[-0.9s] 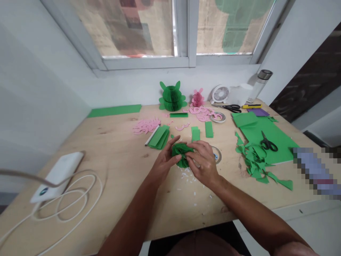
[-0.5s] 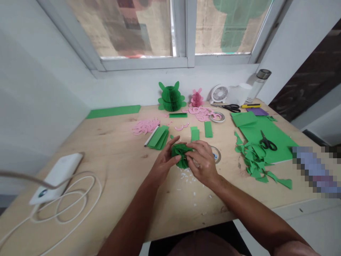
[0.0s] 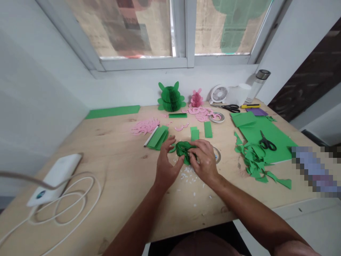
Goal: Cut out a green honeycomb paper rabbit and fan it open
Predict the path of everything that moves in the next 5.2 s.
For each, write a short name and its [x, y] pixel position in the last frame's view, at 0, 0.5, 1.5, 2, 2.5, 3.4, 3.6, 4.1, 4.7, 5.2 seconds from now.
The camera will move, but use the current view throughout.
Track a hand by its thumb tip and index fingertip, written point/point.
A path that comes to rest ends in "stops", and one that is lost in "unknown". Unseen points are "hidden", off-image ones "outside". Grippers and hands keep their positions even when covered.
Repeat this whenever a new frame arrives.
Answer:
left hand: [183, 156]/[176, 142] [183, 156]/[185, 155] [184, 155]/[186, 153] [181, 152]/[183, 153] [180, 152]/[182, 153] [181, 153]/[183, 154] stops

